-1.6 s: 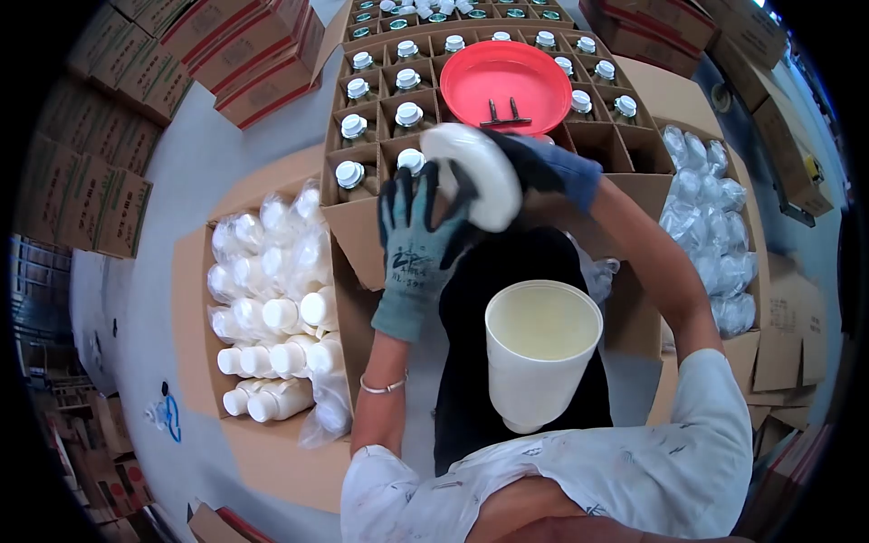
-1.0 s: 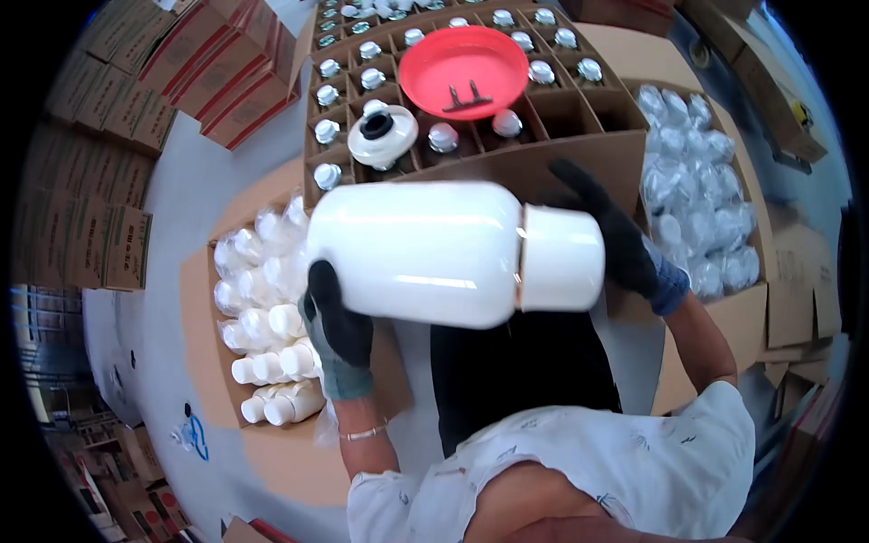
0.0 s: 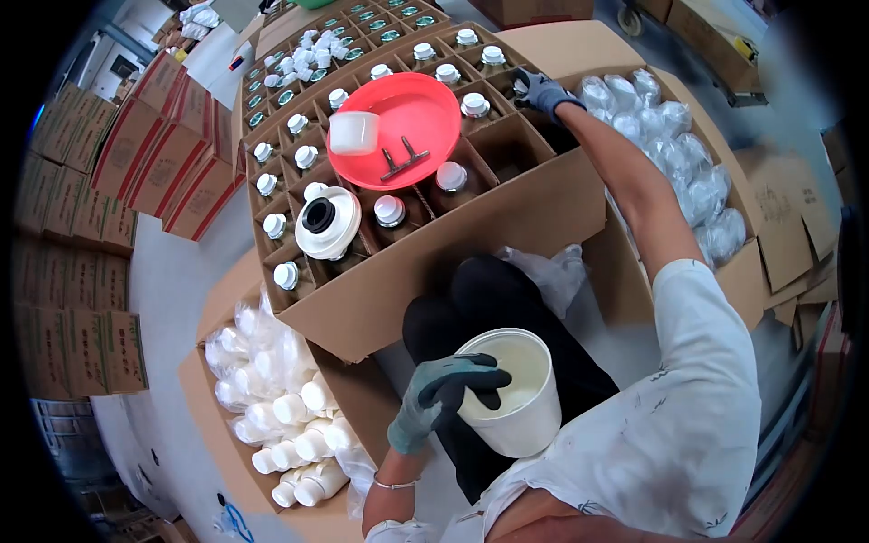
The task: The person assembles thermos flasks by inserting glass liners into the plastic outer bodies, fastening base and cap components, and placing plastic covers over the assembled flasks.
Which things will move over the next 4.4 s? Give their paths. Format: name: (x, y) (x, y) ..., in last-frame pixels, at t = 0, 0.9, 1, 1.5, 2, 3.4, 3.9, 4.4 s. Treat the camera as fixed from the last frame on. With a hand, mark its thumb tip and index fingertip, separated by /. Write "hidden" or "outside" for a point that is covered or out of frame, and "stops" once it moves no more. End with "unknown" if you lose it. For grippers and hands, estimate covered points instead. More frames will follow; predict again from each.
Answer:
white thermos body: (512, 394) (536, 484) (536, 484) (457, 475) (433, 439) (509, 407) stops
white round thermos base: (327, 221) (327, 221) (327, 221) (327, 221) (327, 221) (334, 231) (419, 238) (427, 287)
silver glass liner: (521, 88) (427, 361) (451, 412) (489, 442) (440, 372) (508, 402) stops
left hand: (474, 400)/(496, 373) (434, 408)/(344, 324) (450, 432)/(379, 365) (443, 460)/(416, 443) (459, 432)/(425, 420) (315, 232)/(291, 235) (445, 335)/(430, 274) (389, 396)/(438, 315)
right hand: (515, 93)/(512, 72) (527, 352)/(503, 325) (555, 376)/(533, 339) (526, 509)/(483, 468) (464, 475)/(436, 413) (394, 258)/(351, 235) (455, 307)/(420, 237) (486, 309)/(461, 290)

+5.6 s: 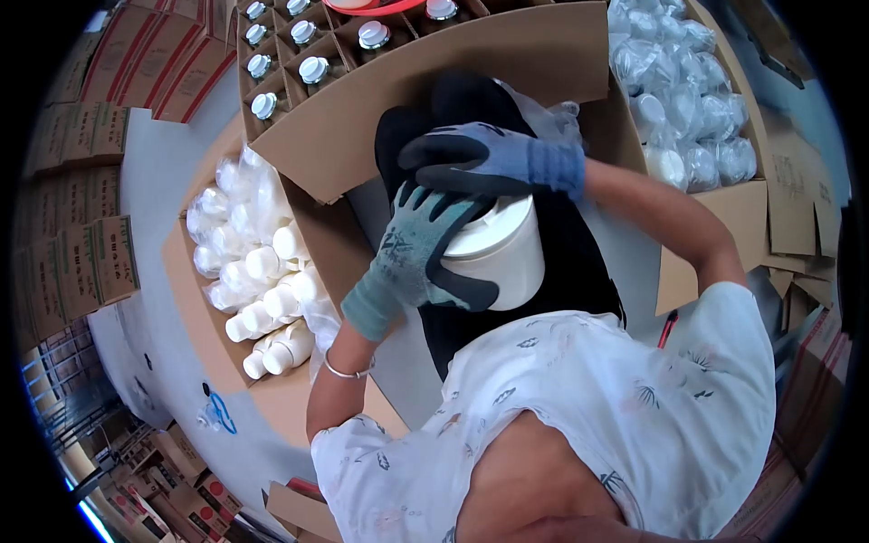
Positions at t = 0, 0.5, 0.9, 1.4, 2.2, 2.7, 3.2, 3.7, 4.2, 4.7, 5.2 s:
white thermos body: (500, 265) (540, 285) (530, 286) (549, 220) (539, 149) (473, 124) (299, 131) (274, 100) (282, 167) (363, 190) (368, 190)
white round thermos base: (486, 224) (634, 292) (637, 267) (644, 216) (626, 131) (557, 74) hidden hidden hidden (366, 135) (372, 138)
white cup cap: outside outside outside outside outside outside outside (395, 48) (465, 185) hidden hidden
two-pronged metal wrench: outside outside outside outside outside outside outside outside outside (384, 2) (369, 70)
left hand: (477, 277)/(481, 196) (490, 239)/(480, 215) (485, 262)/(488, 250) (518, 247)/(529, 219) (484, 154)/(501, 121) (379, 132)/(379, 91) (341, 179)/(326, 159) (356, 112)/(319, 101) (360, 178)/(335, 156) (265, 178)/(281, 150) (292, 170)/(309, 160)
right hand: (437, 187)/(412, 165) (593, 274)/(576, 222) (593, 244)/(558, 211) (613, 178)/(576, 164) (594, 72)/(548, 78) (528, 53)/(496, 37) outside (398, 73)/(350, 5) (402, 153)/(383, 146) (390, 2)/outside (369, 52)/(341, 42)

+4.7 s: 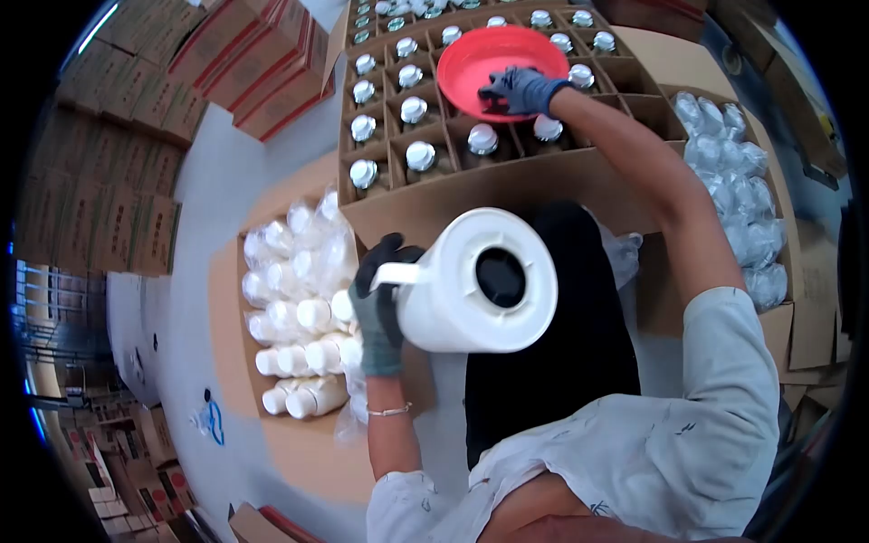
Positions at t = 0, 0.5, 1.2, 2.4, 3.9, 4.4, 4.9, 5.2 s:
white thermos body: (455, 299) (453, 293) (493, 265) (555, 381) (554, 392) (546, 396) (471, 339) (515, 261)
white round thermos base: (498, 278) (487, 259) (556, 249) hidden hidden hidden hidden hidden
white cup cap: hidden hidden hidden (520, 306) (552, 318) (536, 321) hidden hidden
two-pronged metal wrench: (497, 106) (527, 233) hidden (525, 97) stops
clear plastic bag: hidden hidden hidden (732, 295) (517, 280) (528, 371) (504, 332) (535, 241)
left hand: (381, 273)/(390, 241) (396, 263)/(409, 254) (417, 280)/(417, 265) (452, 333)/(442, 296) (502, 398)/(510, 380) (502, 403)/(501, 389) (461, 385)/(451, 366) (520, 335)/(510, 308)
right hand: (503, 109)/(484, 92) (543, 233)/(511, 200) (559, 234)/(550, 202) (736, 303)/(747, 302) (606, 349)/(610, 330) (620, 434)/(618, 423) (696, 282)/(693, 276) (677, 275)/(677, 273)

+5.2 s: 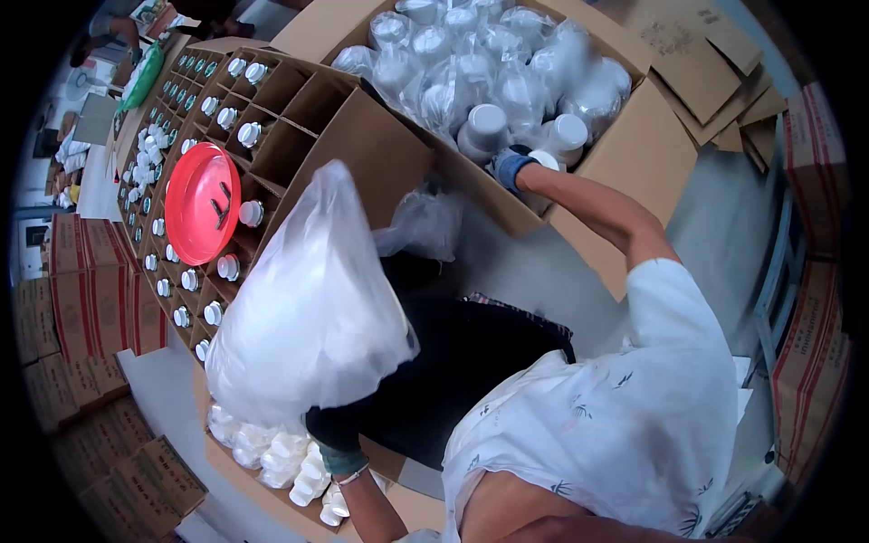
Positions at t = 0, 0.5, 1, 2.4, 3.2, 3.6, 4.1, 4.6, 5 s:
white thermos body: (312, 333) (456, 124) hidden hidden hidden hidden hidden hidden hidden
clear plastic bag: (312, 305) (435, 123) hidden hidden hidden hidden hidden hidden hidden
grey thermos body: (559, 147) (590, 74) (488, 94) (379, 364) stops
grey round thermos base: hidden hidden hidden (304, 381) (213, 329) (213, 313) (186, 237) (188, 239) (194, 245)
silver glass liner: (250, 134) (250, 134) (250, 134) (250, 134) (250, 134) (250, 134) (249, 137) (251, 127) (170, 211)
grey cup cap: (568, 132) (674, 56) (630, 66) (404, 431) stops
left hand: (344, 393)/(327, 376) (439, 158)/(457, 163) (383, 161)/(423, 150) (288, 434)/(276, 409) (196, 370)/(200, 321) (203, 366)/(201, 330) (193, 253)/(170, 248) (207, 261)/(173, 256) (195, 284)/(189, 249)
right hand: (491, 174)/(493, 171) (629, 134)/(633, 110) (569, 205)/(569, 176) (336, 352)/(313, 341) (227, 344)/(181, 324) (217, 307)/(208, 293) (235, 143)/(229, 125) (237, 142)/(229, 123) (149, 201)/(114, 179)

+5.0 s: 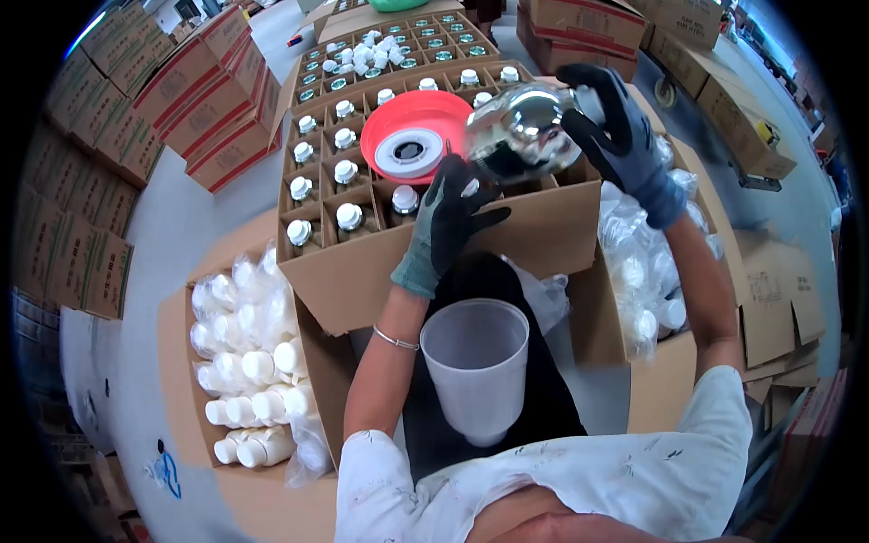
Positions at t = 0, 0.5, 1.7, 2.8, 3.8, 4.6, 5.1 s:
grey thermos body: (477, 367) (477, 367) (391, 394) (370, 388) (387, 353) (471, 389) (473, 384)
grey round thermos base: (409, 152) (409, 152) (409, 152) (409, 152) (409, 152) (408, 154) (396, 204)
silver glass liner: (527, 132) (429, 300) (423, 381) (405, 382) hidden (469, 351) (467, 356)
grey cup cap: (485, 434) (485, 434) (485, 434) (485, 434) (507, 338) (489, 444) (490, 443)
left hand: (462, 188)/(462, 160) (405, 308)/(377, 230) (379, 417)/(359, 385) unknown
right hand: (566, 121)/(567, 78) (537, 328)/(523, 285) (458, 435)/(421, 361) (419, 431)/(401, 343) (509, 343)/(501, 284) (449, 169)/(427, 143) (429, 187)/(410, 143)

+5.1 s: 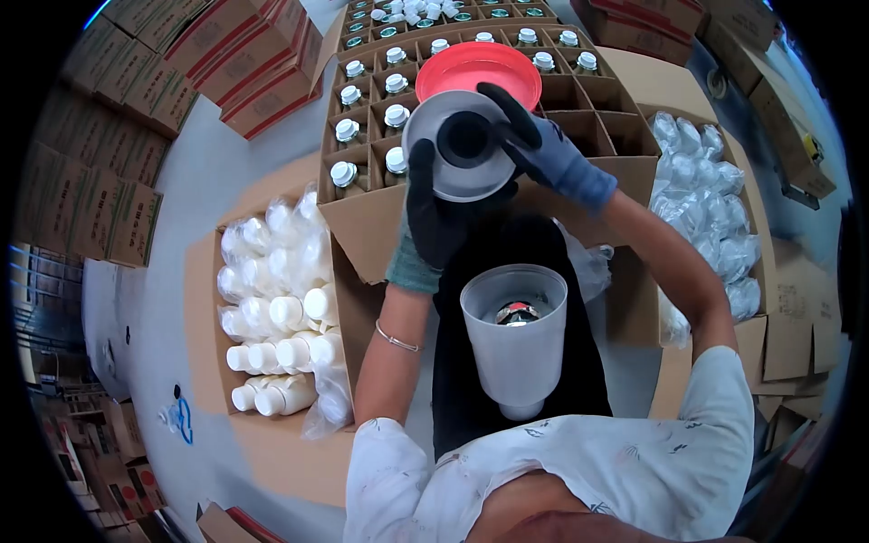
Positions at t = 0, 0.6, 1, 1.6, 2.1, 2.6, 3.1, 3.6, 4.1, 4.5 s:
two-pronged metal wrench: (510, 118) (510, 118) (510, 118) (510, 118) (510, 118) (510, 118) (510, 118) (510, 118) (476, 102) (466, 117)
grey thermos body: (516, 339) (516, 339) (516, 339) (529, 374) (556, 398) (580, 356) (583, 338) (411, 290) (428, 296) (438, 293)
grey round thermos base: (462, 145) (540, 194) (540, 310) (545, 346) (633, 403) (671, 375) (712, 360) (440, 231) (445, 245) (459, 243)
grey cup cap: (521, 409) (521, 409) (521, 409) (500, 414) (480, 418) (503, 404) (436, 380) (390, 362) hidden hidden
left hand: (453, 173)/(441, 132) (536, 254)/(507, 181) (508, 331)/(529, 283) (524, 375)/(528, 312) (519, 365)/(519, 345) (551, 363)/(568, 336) (527, 311)/(533, 287) (345, 279)/(362, 261) (365, 265)/(388, 266) (385, 275)/(395, 268)
right hand: (497, 132)/(482, 84) (531, 190)/(500, 164) (573, 218)/(555, 210) (514, 315)/(485, 286) (623, 390)/(629, 355) (652, 323)/(637, 290) (654, 336)/(635, 286) (518, 121)/(517, 102) (482, 83)/(474, 76) (465, 108)/(469, 93)

